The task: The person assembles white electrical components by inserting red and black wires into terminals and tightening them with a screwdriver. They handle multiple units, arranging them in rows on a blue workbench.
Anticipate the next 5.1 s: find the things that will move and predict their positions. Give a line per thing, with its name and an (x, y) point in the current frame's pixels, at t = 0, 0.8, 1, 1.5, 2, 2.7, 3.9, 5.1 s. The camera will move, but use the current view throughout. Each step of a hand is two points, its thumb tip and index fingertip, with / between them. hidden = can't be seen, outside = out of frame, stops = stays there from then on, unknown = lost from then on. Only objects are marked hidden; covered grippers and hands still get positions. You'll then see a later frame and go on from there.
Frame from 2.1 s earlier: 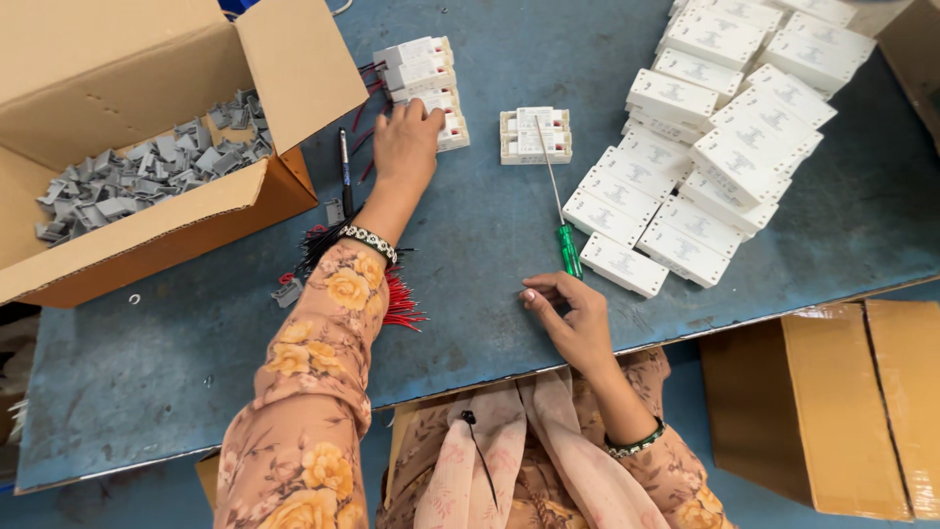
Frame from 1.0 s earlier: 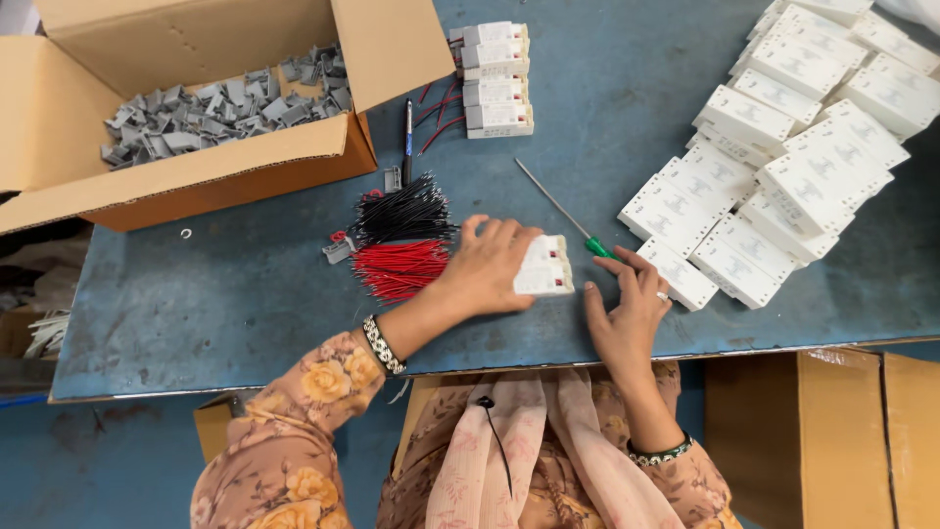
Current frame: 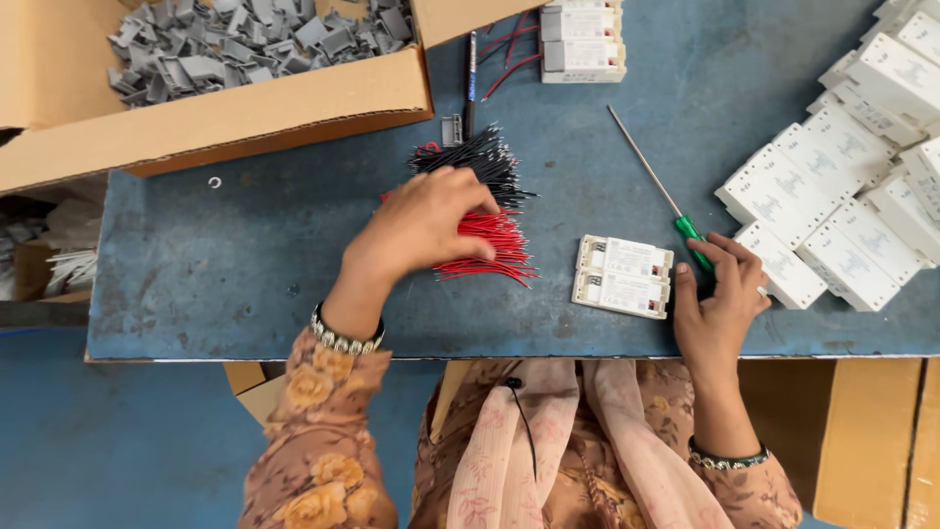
green-handled screwdriver: (665, 194) (672, 198) (672, 200) (678, 198) (673, 197) (675, 197) (672, 195) (790, 259)
small bunch of red wires: hidden hidden hidden hidden hidden (475, 230) (588, 144) (564, 257)
left hand: (489, 254)/(486, 207) (457, 231)/(450, 225) (468, 169)/(461, 162) (484, 274)/(482, 208) (481, 251)/(484, 218) (473, 228)/(467, 220) (590, 148)/(595, 151) (569, 275)/(560, 255)
right hand: (681, 270)/(693, 246) (672, 270)/(685, 250) (674, 271)/(685, 251) (674, 271)/(682, 252) (674, 272)/(681, 251) (676, 269)/(684, 250) (671, 265)/(678, 247) outside/(909, 262)

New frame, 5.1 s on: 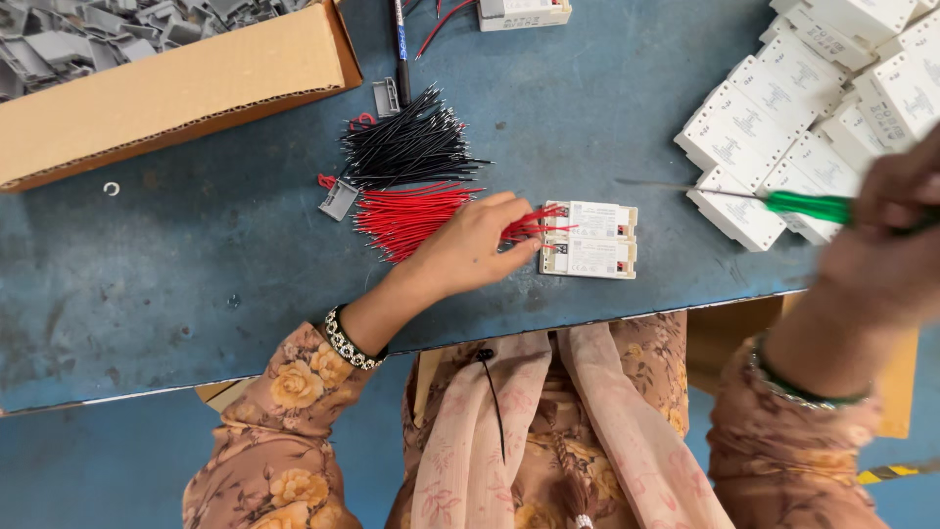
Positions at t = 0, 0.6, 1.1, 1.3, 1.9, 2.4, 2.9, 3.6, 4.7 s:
green-handled screwdriver: (764, 198) (777, 174) (588, 130) (584, 116) (566, 114) (566, 114) (536, 91) (421, 78) (421, 78)
group of white electrical modules: (754, 106) (754, 106) (754, 106) (754, 106) (754, 106) (754, 106) (754, 106) (754, 106) (654, 110)
white electrical module: (727, 143) (727, 143) (727, 143) (727, 143) (727, 143) (727, 143) (727, 143) (727, 143) (623, 146)
small bunch of red wires: (529, 225) (524, 215) (427, 140) (440, 165) (428, 185) hidden hidden hidden hidden
left hand: (535, 245)/(524, 222) (534, 228)/(522, 212) (456, 136)/(450, 132) (445, 170)/(436, 165) (444, 194)/(436, 158) (687, 157)/(757, 86) (543, 91)/(547, 78) (513, 111)/(523, 50) (579, 183)/(669, 74)
right hand: outside/(893, 198) (812, 138)/(751, 153) (564, 102)/(578, 77) (536, 118)/(541, 93) (719, 205)/(740, 176) (726, 225)/(783, 187) (713, 216)/(756, 185) (719, 215)/(760, 191) (713, 221)/(749, 195)

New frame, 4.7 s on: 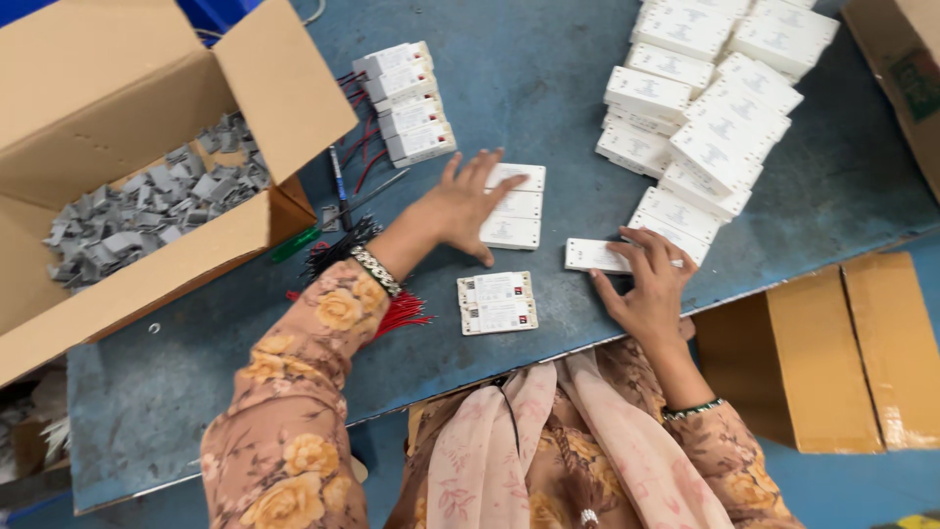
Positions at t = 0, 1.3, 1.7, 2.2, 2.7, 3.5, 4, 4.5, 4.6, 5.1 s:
group of white electrical modules: (513, 204) (463, 233) (435, 223) (430, 180) stops
white electrical module: (510, 232) (494, 262) (476, 251) (482, 236) (486, 243) (470, 214) (460, 241) (479, 210) (476, 211) (420, 208)
white electrical module: (602, 256) hidden (566, 262) (566, 262) (566, 262) (566, 262) (566, 262) (578, 246) (576, 232) (550, 262)
left hand: (486, 268)/(524, 174) (452, 202)/(512, 219) (425, 152)/(484, 192) (418, 220)/(422, 204) (488, 258)/(483, 226) (467, 208)/(461, 185) (472, 256)/(467, 234) (479, 220)/(473, 210) (481, 228)/(475, 214) (519, 290)/(535, 233)
right hand: (594, 274)/(611, 248) (529, 296)/(470, 209) (502, 269)/(478, 162) (525, 256)/(527, 220) (527, 258)/(527, 238) (503, 232)/(504, 194) (502, 254)/(508, 235) (601, 275)/(599, 237) (604, 256)/(613, 217) (599, 245)/(560, 260)

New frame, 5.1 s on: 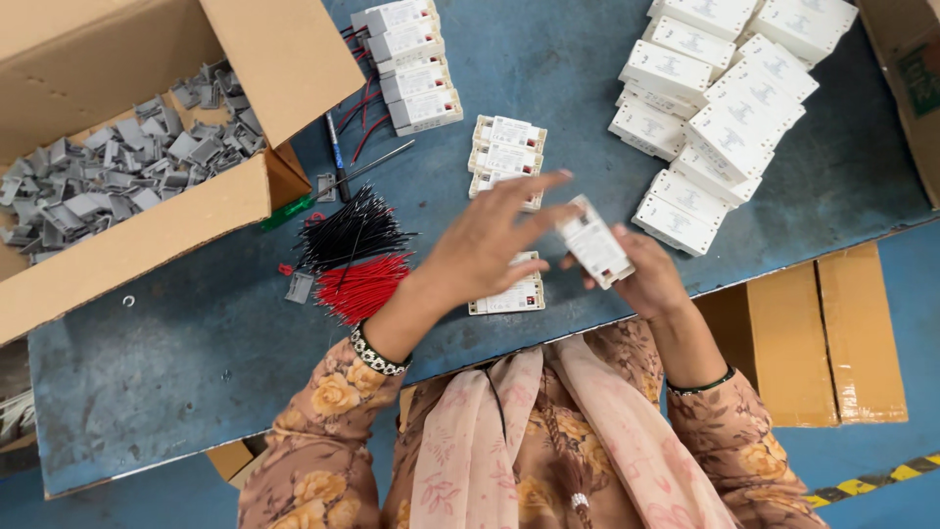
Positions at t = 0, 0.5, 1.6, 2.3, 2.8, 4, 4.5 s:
white electrical module: (593, 242) (508, 225) (509, 202) (509, 202) (509, 202) (509, 202) (508, 222)
white electrical module: (674, 226) (674, 226) (628, 228) (583, 236) (538, 222) (510, 251) (512, 250)
left hand: (545, 267)/(571, 210) (498, 240)/(503, 209) (474, 249)/(470, 223) (596, 295)/(610, 228) (519, 250)/(523, 210) (529, 146)/(529, 119) (459, 257)/(458, 208)
right hand: (621, 225)/(576, 237) (614, 227)/(590, 220) (641, 243)/(642, 223) (615, 248)/(600, 225) (554, 285)/(576, 231) (521, 326)/(501, 307) (577, 270)/(575, 217)

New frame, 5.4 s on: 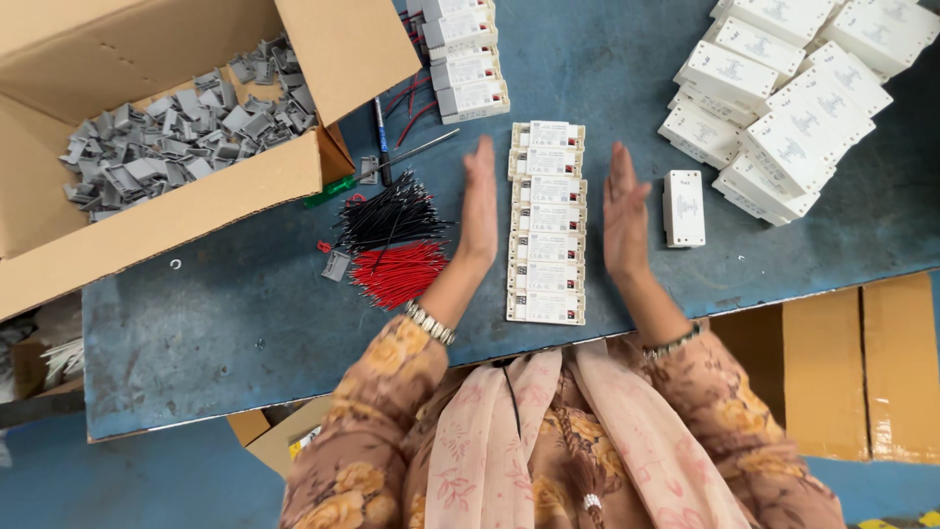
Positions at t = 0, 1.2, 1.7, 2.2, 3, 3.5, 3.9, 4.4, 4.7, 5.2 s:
green-handled screwdriver: (374, 169) (374, 169) (374, 169) (361, 187) (592, 305) (657, 363) (686, 345) (692, 355) (690, 357) (697, 353)
pair of white electrical modules: (546, 292) (551, 295) (566, 289) (562, 297) stops
group of white electrical modules: (548, 150) (546, 154) (533, 156) (528, 170) stops
small bunch of red wires: hidden hidden hidden hidden hidden hidden hidden hidden (411, 266) (374, 226)
left hand: (469, 160)/(486, 135) (544, 338)/(552, 301) (570, 326)/(574, 313) (348, 215)/(339, 196) (547, 333)/(529, 297) (440, 298)/(427, 275) (412, 265)/(411, 256) (422, 290)/(410, 269) (420, 276)/(410, 265) (376, 219)/(385, 222)
right hand: (651, 187)/(623, 144) (552, 165)/(539, 140) (545, 162)/(529, 141) (615, 248)/(613, 246) (582, 359)/(615, 322) (635, 369)/(644, 340) (689, 369)/(670, 347) (742, 351)/(699, 343) (740, 351)/(696, 344) (756, 341)/(705, 338)

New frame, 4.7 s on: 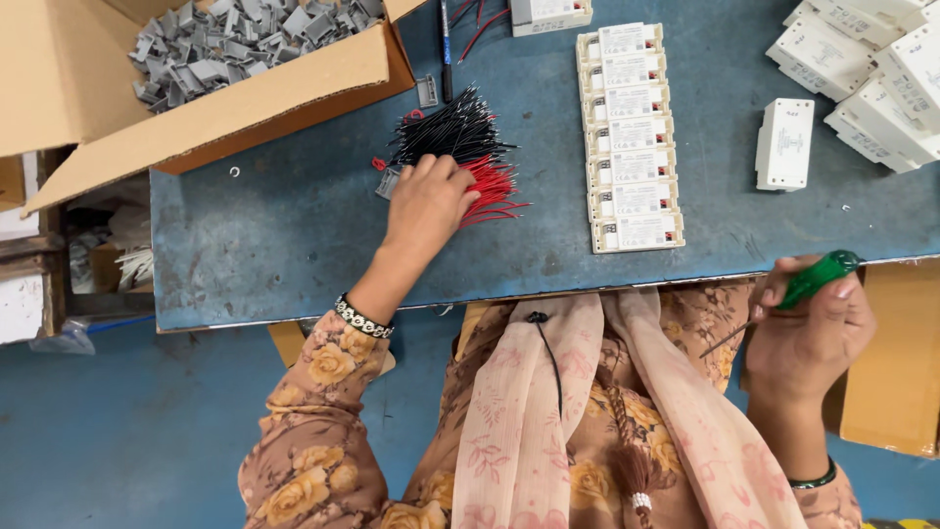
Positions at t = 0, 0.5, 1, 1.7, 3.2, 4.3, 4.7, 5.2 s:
green-handled screwdriver: (775, 304) (782, 304) (784, 287) (781, 287) (833, 278) (758, 247) (735, 254) (717, 254)
small bunch of red wires: (470, 182) (436, 135) (411, 117) (514, 87) (579, 230) (593, 238) stops
left hand: (478, 194)/(469, 182) (439, 126)/(447, 133) (413, 108)/(425, 110) (530, 77)/(537, 94) (592, 240)/(581, 234) (600, 249)/(587, 238) stops
right hand: (848, 296)/(787, 290) (867, 290)/(797, 286) (847, 271)/(779, 278) (845, 265)/(773, 271) outside/(873, 306) outside/(782, 272) (907, 261)/(745, 278) (857, 260)/(724, 277)

